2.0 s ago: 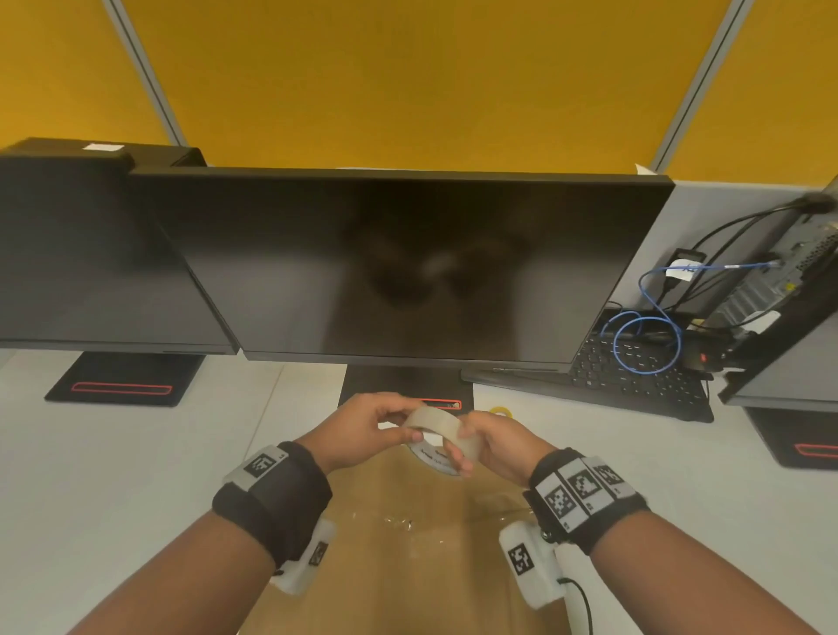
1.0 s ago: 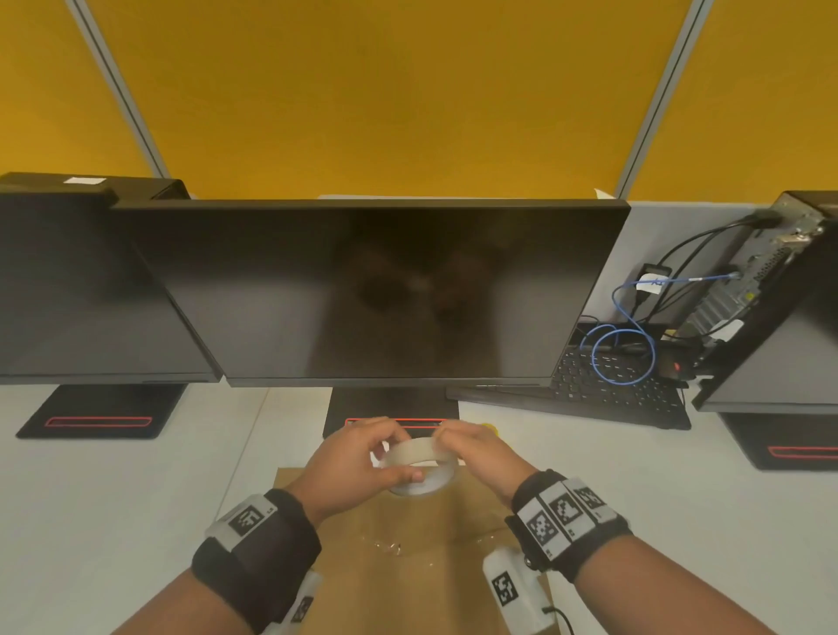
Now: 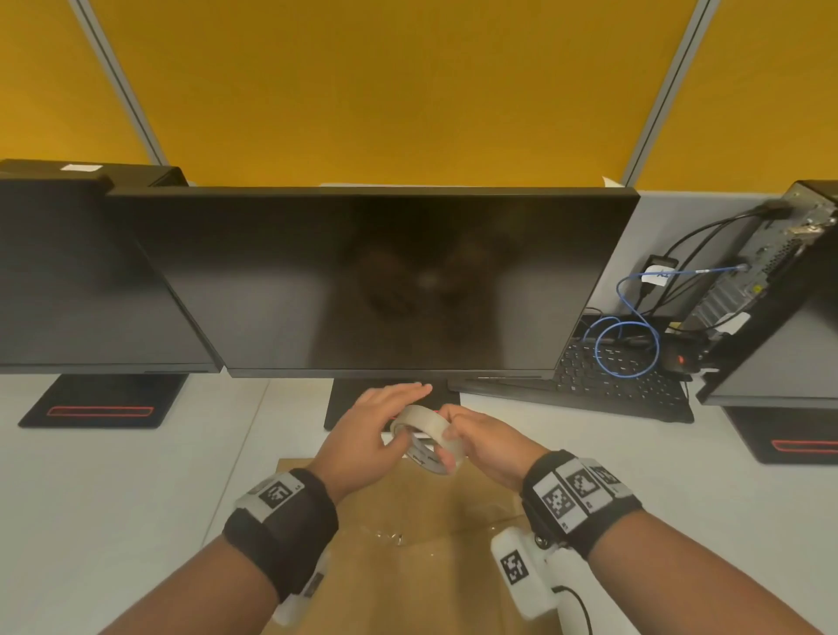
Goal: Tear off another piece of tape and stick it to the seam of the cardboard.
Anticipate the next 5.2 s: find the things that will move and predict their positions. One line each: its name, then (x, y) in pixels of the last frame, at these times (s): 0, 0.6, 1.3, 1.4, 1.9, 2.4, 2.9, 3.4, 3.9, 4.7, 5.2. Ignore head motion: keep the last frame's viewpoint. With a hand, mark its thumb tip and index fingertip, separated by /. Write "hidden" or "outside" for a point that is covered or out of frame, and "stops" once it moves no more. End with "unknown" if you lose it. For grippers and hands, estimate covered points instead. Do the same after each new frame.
roll of clear tape: (427, 439) (416, 444) (410, 448) (406, 454) (413, 454) (418, 445) (414, 441) (420, 437) (419, 435) (426, 415) (421, 436)
left hand: (410, 427)/(436, 390) (399, 428)/(424, 399) (410, 452)/(385, 415) (404, 457)/(386, 430) (404, 489)/(391, 452) (400, 493)/(392, 469) (375, 519)/(390, 476) (378, 518)/(389, 475) (377, 519)/(391, 475) (416, 412)/(423, 409) (406, 426)/(424, 428)
right hand: (443, 432)/(432, 438) (430, 456)/(424, 458) (430, 457)/(419, 458) (429, 462)/(415, 462) (432, 444)/(424, 449) (440, 427)/(406, 427) (443, 431)/(402, 426) (445, 430)/(411, 425) (443, 427)/(411, 422) (427, 429)/(428, 424) (417, 443)/(418, 425)

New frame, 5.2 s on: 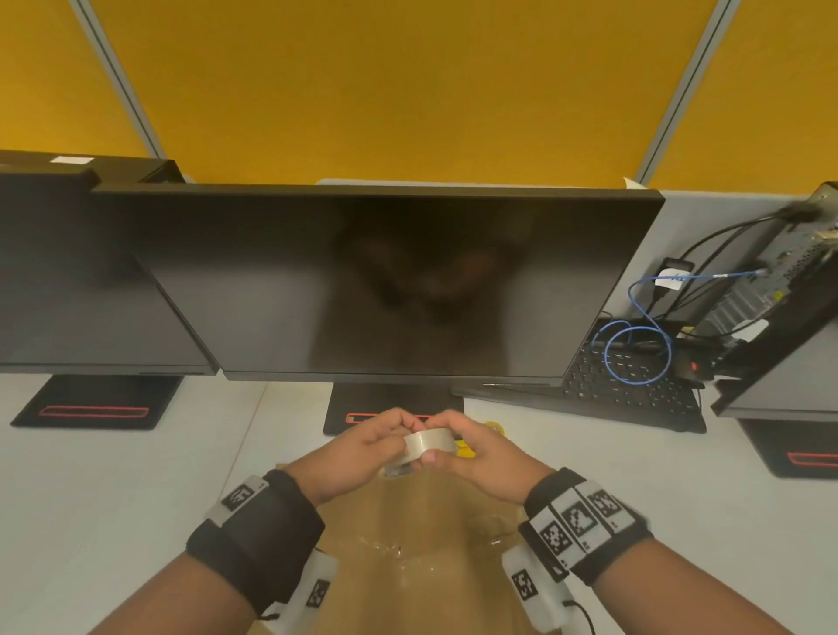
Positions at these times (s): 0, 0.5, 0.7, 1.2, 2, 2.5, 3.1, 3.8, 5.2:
roll of clear tape: (423, 449) (422, 460) (422, 458) (435, 442) (436, 442) (446, 448) (416, 469) (413, 455) (391, 452)
left hand: (407, 438)/(427, 441) (415, 451)/(433, 445) (410, 460)/(433, 443) (402, 418)/(400, 401) (392, 426)/(381, 409) (421, 461)/(424, 438) (431, 489)/(436, 442) (438, 466)/(428, 442) (416, 452)/(409, 445)
right hand: (419, 456)/(419, 437) (424, 459)/(434, 453) (424, 454)/(432, 450) (440, 442)/(447, 440) (452, 449)/(454, 445) (468, 447)/(463, 439) (430, 465)/(436, 447) (452, 440)/(444, 438) (484, 424)/(476, 421)

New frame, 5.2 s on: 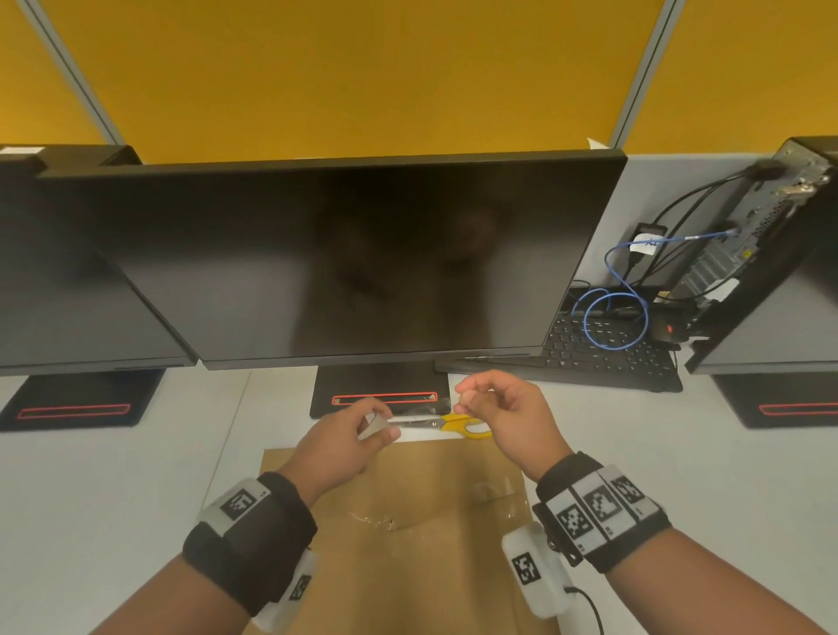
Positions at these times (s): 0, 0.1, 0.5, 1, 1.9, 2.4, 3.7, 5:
roll of clear tape: (375, 428) (375, 432) (373, 466) (392, 479) (372, 511) (369, 537) hidden (339, 537)
left hand: (399, 427)/(393, 420) (402, 428)/(397, 423) (399, 436)/(395, 439) (410, 460)/(410, 463) (392, 485)/(396, 495) (397, 521)/(379, 514) (394, 502)/(391, 505) (377, 514)/(351, 524)
right hand: (464, 394)/(456, 391) (468, 390)/(458, 389) (483, 417)/(476, 414) (517, 456)/(513, 454) (539, 485)/(527, 480) (533, 486)/(534, 475) (528, 485)/(520, 490) (445, 534)/(400, 518)

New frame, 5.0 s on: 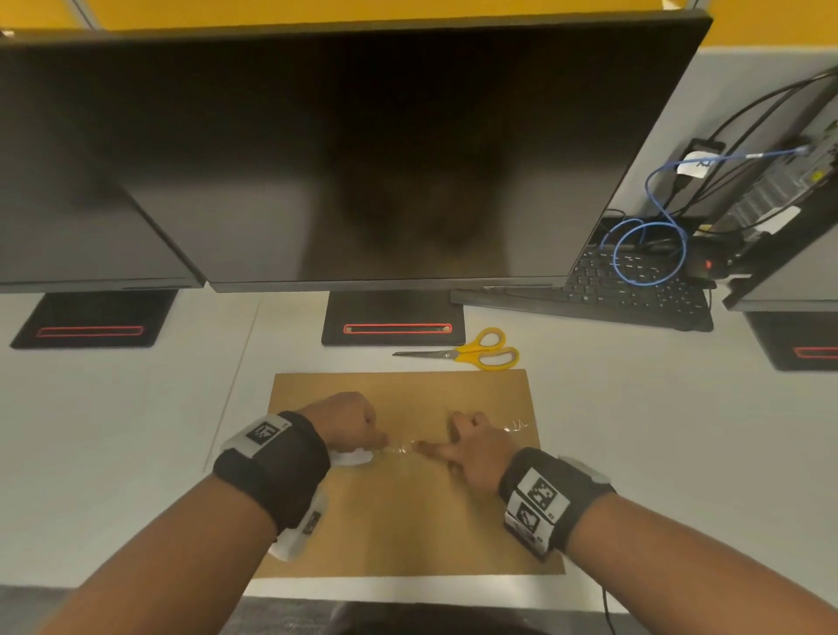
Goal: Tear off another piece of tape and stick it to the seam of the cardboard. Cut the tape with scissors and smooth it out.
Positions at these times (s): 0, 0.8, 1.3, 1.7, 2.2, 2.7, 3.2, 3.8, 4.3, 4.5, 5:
roll of clear tape: (351, 454) (350, 457) (349, 459) (354, 458) (351, 459) (349, 457) (340, 458) (342, 456) (329, 428) (347, 389) (462, 361)
yellow-handled scissors: (467, 352) (467, 352) (467, 352) (465, 353) (464, 361) (467, 385) (441, 440) (435, 444) (455, 402) (457, 379) (524, 377)
left hand: (388, 436)/(363, 443) (367, 443)/(364, 436) (365, 442)/(360, 446) (363, 439)/(361, 443) (362, 441)/(359, 446) (364, 441)/(360, 445) (362, 444)/(362, 446) (370, 439)/(368, 438) (349, 379)/(352, 386) (367, 373)/(369, 370) (476, 379)/(490, 367)
right hand: (454, 457)/(411, 441) (448, 472)/(393, 443) (466, 399)/(445, 384) (489, 359)/(478, 338) (489, 363)/(476, 344) (489, 386)/(473, 362) (471, 438)/(450, 413) (461, 432)/(449, 431) (464, 415)/(460, 380) (470, 402)/(470, 362) (538, 396)/(541, 394)

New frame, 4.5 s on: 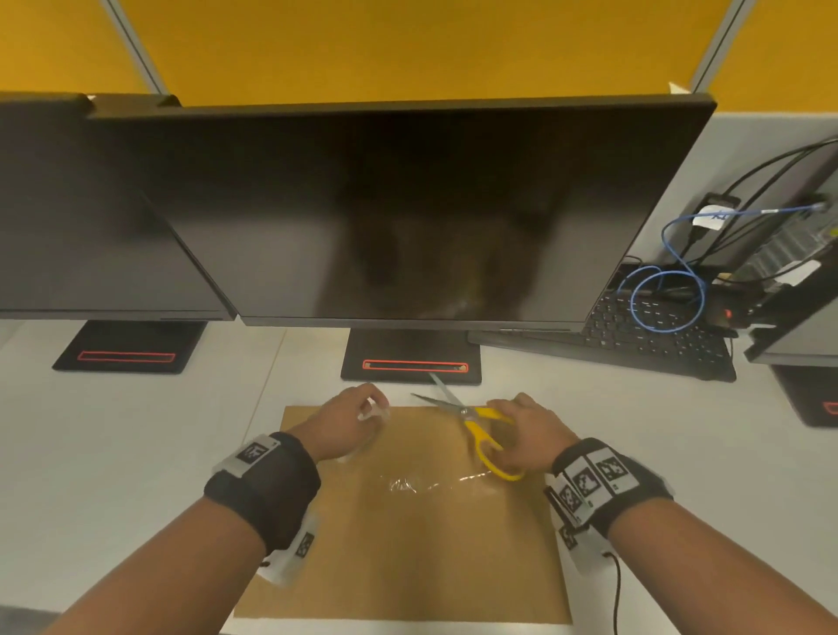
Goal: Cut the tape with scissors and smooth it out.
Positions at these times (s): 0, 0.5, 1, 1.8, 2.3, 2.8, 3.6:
roll of clear tape: (364, 426) (477, 402) (571, 423) stops
yellow-handled scissors: (473, 420) (540, 421) (610, 440) (619, 442) stops
left hand: (384, 411)/(387, 408) (492, 422)/(506, 410) (569, 450)/(598, 449) (513, 460)/(527, 423) (443, 514)/(452, 463) (418, 534)/(416, 490) (429, 523)/(425, 450)
right hand: (485, 445)/(485, 403) (555, 442)/(558, 439) (621, 460)/(627, 459) (557, 456)/(547, 439) (477, 517)/(469, 483) (471, 505)/(486, 448) (452, 497)/(433, 455)

